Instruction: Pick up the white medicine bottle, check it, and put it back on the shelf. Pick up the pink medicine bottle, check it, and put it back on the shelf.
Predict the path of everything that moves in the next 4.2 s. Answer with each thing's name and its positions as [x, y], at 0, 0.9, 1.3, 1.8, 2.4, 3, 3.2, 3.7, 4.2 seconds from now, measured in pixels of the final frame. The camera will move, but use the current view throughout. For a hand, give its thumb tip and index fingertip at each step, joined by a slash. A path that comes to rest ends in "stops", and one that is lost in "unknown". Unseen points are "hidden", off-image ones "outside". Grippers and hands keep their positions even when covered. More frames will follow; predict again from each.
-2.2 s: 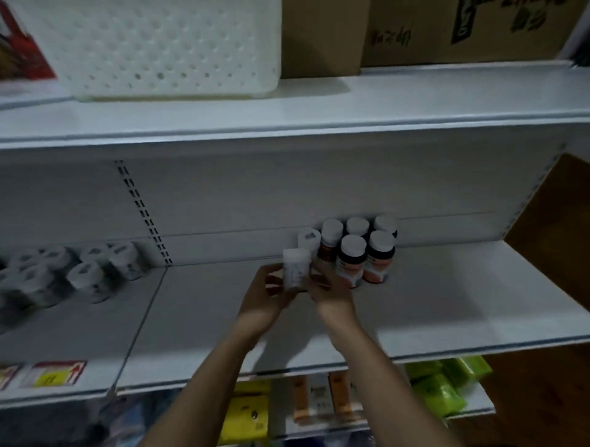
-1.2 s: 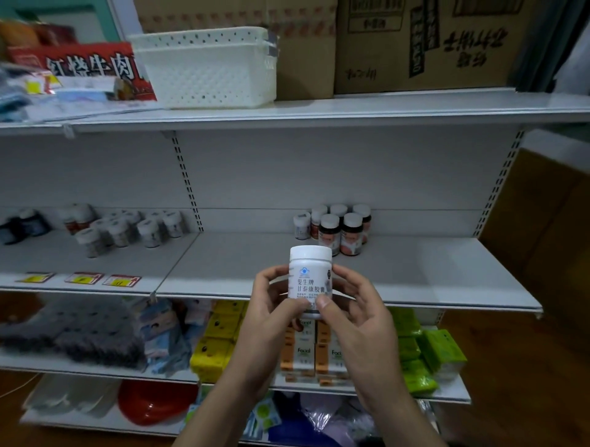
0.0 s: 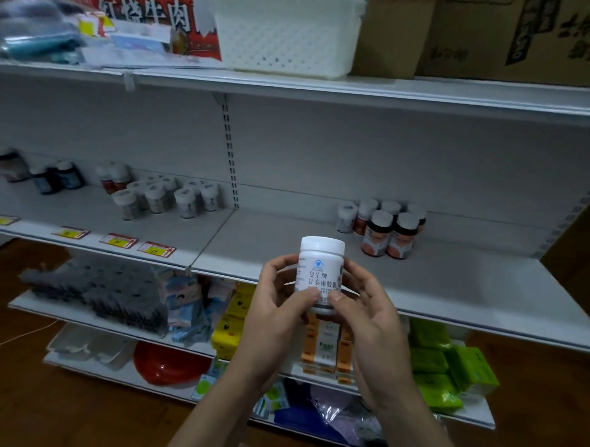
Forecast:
white medicine bottle: [320, 270] [200, 215] [204, 205] stops
dark bottle with pink label: [377, 233] [377, 233] [377, 233] [377, 233] [377, 233] [366, 240] [358, 248] [279, 291] [246, 354]
left hand: [319, 296]/[309, 260] [186, 216]/[192, 209] [187, 208]/[186, 206] [200, 209]/[200, 204] [349, 237]/[348, 220] [370, 239]/[364, 235] [367, 241]/[354, 244] [276, 292]/[266, 243] [239, 361]/[235, 285]
right hand: [329, 294]/[338, 261] [186, 216]/[194, 208] [190, 211]/[203, 202] [207, 215]/[228, 206] [361, 240]/[369, 233] [371, 246]/[373, 245] [360, 258]/[369, 244] [279, 304]/[295, 269] [239, 388]/[260, 331]

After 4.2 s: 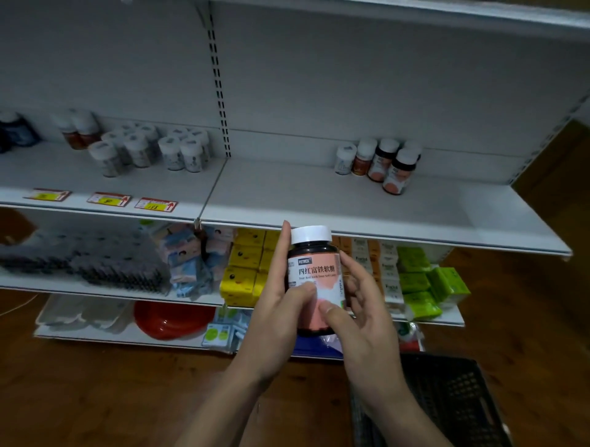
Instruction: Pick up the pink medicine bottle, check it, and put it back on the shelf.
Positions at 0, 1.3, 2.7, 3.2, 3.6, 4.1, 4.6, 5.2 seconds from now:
dark bottle with pink label: [314, 279] [519, 290] outside outside outside outside outside outside
left hand: [315, 284]/[296, 218] [478, 292]/[438, 237] outside outside outside outside outside outside
right hand: [322, 306]/[334, 256] [506, 308]/[512, 262] outside outside outside outside outside outside/[0, 166]

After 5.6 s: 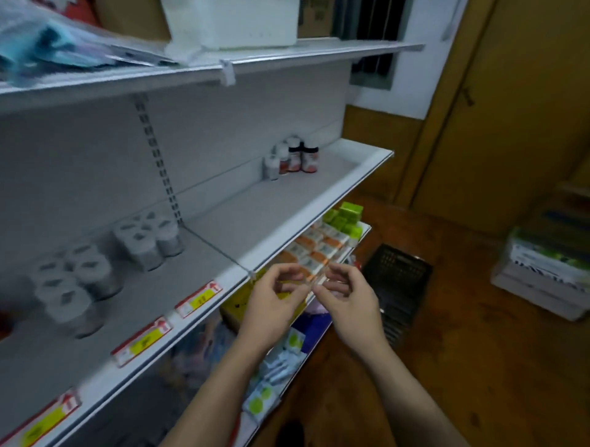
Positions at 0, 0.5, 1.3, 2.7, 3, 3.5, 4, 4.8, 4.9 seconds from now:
dark bottle with pink label: [310, 157] [310, 157] [308, 156] [381, 213] [405, 181] [424, 162] [426, 162] [413, 180] [409, 185]
left hand: [307, 287]/[305, 271] [335, 196]/[334, 186] [323, 163]/[317, 156] [397, 215]/[385, 206] [431, 179]/[409, 175] [450, 155]/[423, 156] [456, 149]/[428, 152] [430, 175]/[407, 174] [425, 177]/[403, 181]
right hand: [313, 284]/[326, 264] [343, 199]/[349, 194] [310, 160]/[317, 151] [406, 213]/[400, 190] [429, 181]/[424, 160] [446, 159]/[439, 151] [445, 157]/[430, 155] [441, 170]/[421, 164] [437, 174]/[417, 168]

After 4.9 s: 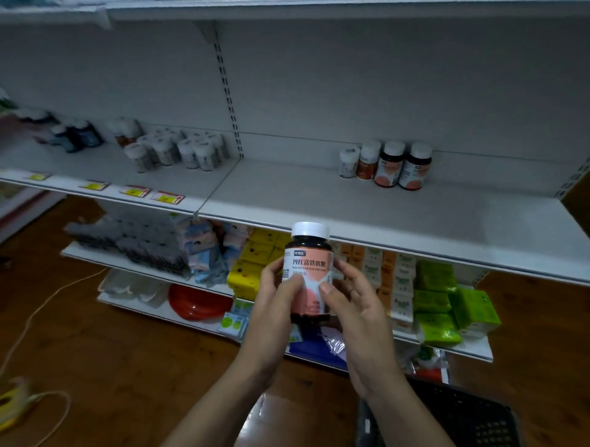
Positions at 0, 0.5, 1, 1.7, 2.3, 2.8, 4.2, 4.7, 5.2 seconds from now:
dark bottle with pink label: [309, 272] [90, 245] outside outside outside outside hidden hidden hidden
left hand: [306, 276]/[300, 256] [77, 251]/[83, 238] outside outside outside outside outside [103, 240]/[115, 224] [242, 209]/[249, 197]
right hand: [323, 293]/[329, 259] [100, 259]/[109, 228] outside outside outside outside outside [107, 239]/[129, 230] [246, 220]/[266, 211]

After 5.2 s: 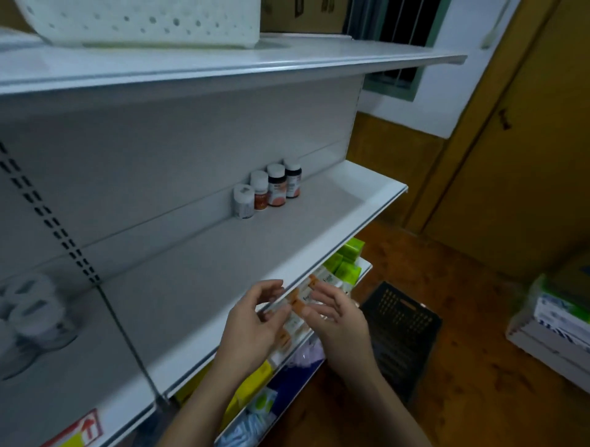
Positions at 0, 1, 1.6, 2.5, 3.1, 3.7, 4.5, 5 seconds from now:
dark bottle with pink label: [292, 180] [293, 173] [336, 210] [428, 315] [476, 241] [486, 231] [459, 294] outside
left hand: [288, 305]/[288, 285] [292, 197]/[283, 191] [332, 219]/[310, 206] [435, 316]/[389, 295] [509, 251]/[452, 239] [493, 243]/[464, 226] [462, 304]/[442, 278] outside
right hand: [304, 310]/[312, 283] [288, 182]/[293, 173] [332, 220]/[336, 205] [470, 330]/[435, 297] [482, 244]/[470, 228] [514, 236]/[480, 215] [470, 301]/[463, 274] outside

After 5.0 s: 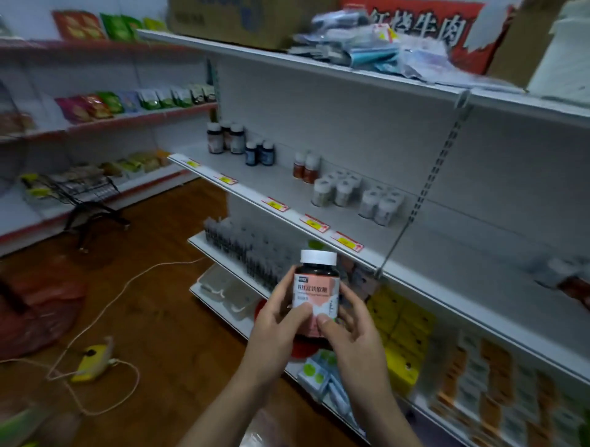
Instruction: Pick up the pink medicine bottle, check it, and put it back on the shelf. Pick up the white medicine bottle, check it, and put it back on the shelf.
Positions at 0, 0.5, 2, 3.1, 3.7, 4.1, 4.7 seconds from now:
dark bottle with pink label: [316, 294] [246, 214] [218, 133] hidden hidden hidden hidden
left hand: [309, 305]/[305, 268] [242, 222]/[238, 209] [210, 140]/[213, 139] [314, 229]/[323, 215] [468, 303]/[483, 296] [530, 294]/[541, 281] [559, 285]/[545, 264]
right hand: [318, 315]/[333, 281] [249, 226]/[257, 205] [208, 135]/[223, 139] [318, 232]/[333, 227] [478, 316]/[502, 317] [547, 316]/[567, 313] [556, 286]/[553, 274]

